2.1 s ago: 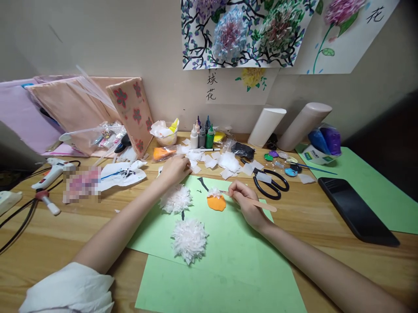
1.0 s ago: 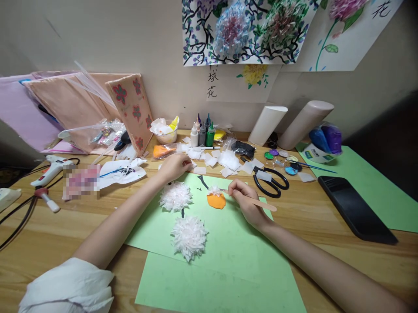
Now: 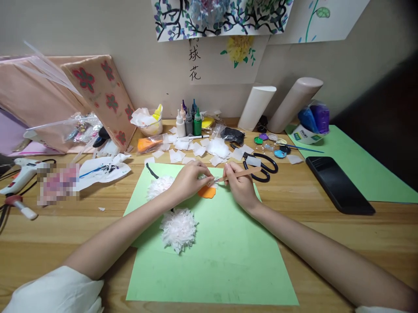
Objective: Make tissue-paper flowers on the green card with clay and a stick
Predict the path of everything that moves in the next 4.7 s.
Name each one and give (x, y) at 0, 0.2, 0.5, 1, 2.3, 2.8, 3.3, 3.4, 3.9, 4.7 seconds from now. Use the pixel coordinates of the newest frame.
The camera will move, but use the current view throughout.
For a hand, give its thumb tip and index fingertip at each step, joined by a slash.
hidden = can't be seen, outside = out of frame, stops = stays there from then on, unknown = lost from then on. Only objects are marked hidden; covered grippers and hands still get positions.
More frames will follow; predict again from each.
wooden craft stick: (240, 174) (238, 174) (235, 174) (235, 176) (231, 177) (237, 165) (236, 169) (235, 170) (234, 170) (229, 171)
left hand: (213, 178)/(213, 180) (212, 174)/(211, 179) (190, 174)/(192, 175) (189, 176)/(190, 177) (189, 176)/(190, 177) (188, 177)/(189, 178) (184, 178)/(186, 178) (176, 173)/(179, 174) (125, 189)/(134, 184) (128, 194)/(133, 188)
right hand: (226, 165)/(225, 179) (223, 165)/(223, 178) (219, 167)/(221, 177) (215, 170)/(219, 180) (213, 171)/(217, 182) (227, 155)/(223, 171) (228, 156)/(224, 173) (229, 158)/(224, 174) (227, 159)/(222, 174) (224, 160)/(221, 175)

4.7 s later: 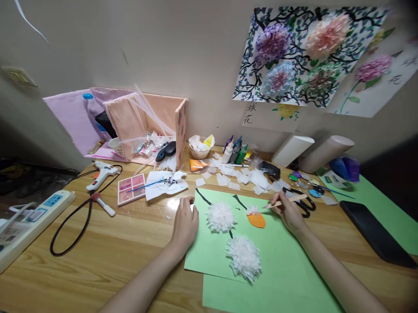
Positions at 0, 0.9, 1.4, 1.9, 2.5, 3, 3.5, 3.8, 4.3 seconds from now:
wooden craft stick: (284, 202) (284, 196) (287, 226) (314, 227) (304, 226) (296, 223) (299, 226) (295, 223) (294, 221)
green card with tissue flowers: (235, 231) (243, 237) stops
white tissue square: hidden (265, 191) (267, 215) (272, 215) (274, 216) (271, 214) stops
left hand: (194, 206)/(196, 201) (201, 204)/(194, 196) (201, 203)/(192, 195) (200, 204)/(192, 194) (239, 222)/(238, 219) (252, 221)/(247, 226) stops
right hand: (280, 192)/(274, 204) (271, 194)/(268, 196) (274, 220)/(274, 223) (311, 216)/(288, 225) (297, 214)/(281, 227) (288, 213)/(275, 224) (290, 214)/(280, 227) (286, 213)/(277, 225) (287, 210)/(279, 224)

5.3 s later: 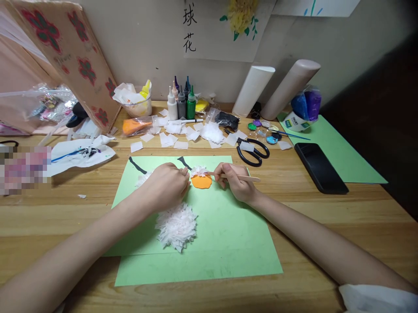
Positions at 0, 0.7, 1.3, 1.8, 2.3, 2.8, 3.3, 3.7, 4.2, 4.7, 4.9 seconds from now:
wooden craft stick: (233, 177) (233, 175) (232, 178) (235, 177) (232, 149) (229, 145) (231, 143) (247, 143) (228, 167) (238, 169) (233, 171)
white tissue square: hidden hidden hidden (214, 143) (214, 143) (214, 143) (214, 143) (224, 137) (207, 173) stops
right hand: (223, 164)/(217, 182) (222, 161)/(215, 179) (219, 166)/(212, 181) (227, 164)/(217, 181) (221, 144)/(226, 143) (221, 139)/(222, 140) (220, 139)/(224, 140) (226, 142)/(235, 142) (212, 167)/(217, 164) (232, 156)/(230, 180) (223, 161)/(224, 182)

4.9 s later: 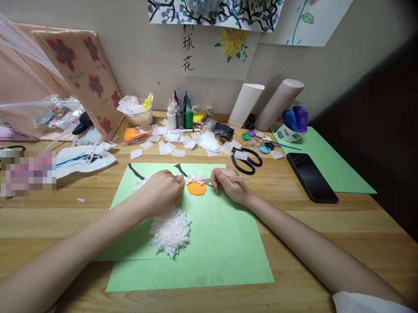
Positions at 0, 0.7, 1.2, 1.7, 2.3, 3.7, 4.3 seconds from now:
wooden craft stick: (226, 179) (225, 179) (225, 182) (233, 185) (227, 189) (229, 169) (223, 176)
white tissue square: hidden hidden hidden hidden hidden (212, 160) (202, 177)
right hand: (216, 169)/(218, 189) (217, 168)/(218, 188) (213, 172)/(215, 190) (221, 175)/(223, 194) (215, 182)/(218, 197) (218, 163)/(217, 164) (210, 175)/(209, 175)

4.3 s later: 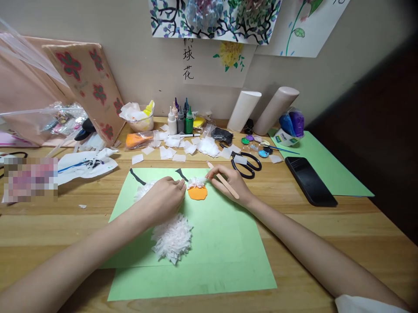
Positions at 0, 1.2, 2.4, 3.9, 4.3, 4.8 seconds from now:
wooden craft stick: (223, 181) (230, 173) (227, 178) (235, 173) (232, 163) (218, 185)
white tissue square: hidden (226, 154) (226, 154) (226, 154) (226, 157) (202, 183)
right hand: (211, 180)/(210, 180) (225, 161)/(217, 181) (221, 168)/(218, 186) (222, 162)/(222, 168) (229, 160)/(227, 162) (206, 185)/(208, 186)

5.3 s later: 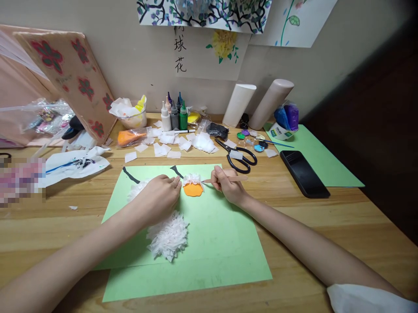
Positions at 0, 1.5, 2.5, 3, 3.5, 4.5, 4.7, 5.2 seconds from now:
wooden craft stick: (222, 180) (224, 180) (222, 182) (224, 184) (242, 156) (217, 183) (224, 175) (225, 184)
white tissue square: (236, 155) (236, 155) (236, 155) (236, 155) (236, 155) (199, 183) stops
right hand: (216, 166)/(220, 191) (213, 166)/(218, 189) (211, 171)/(217, 189) (215, 173)/(219, 189) (234, 155)/(236, 153) (201, 186)/(205, 185) (213, 171)/(211, 178) (217, 172)/(215, 193)

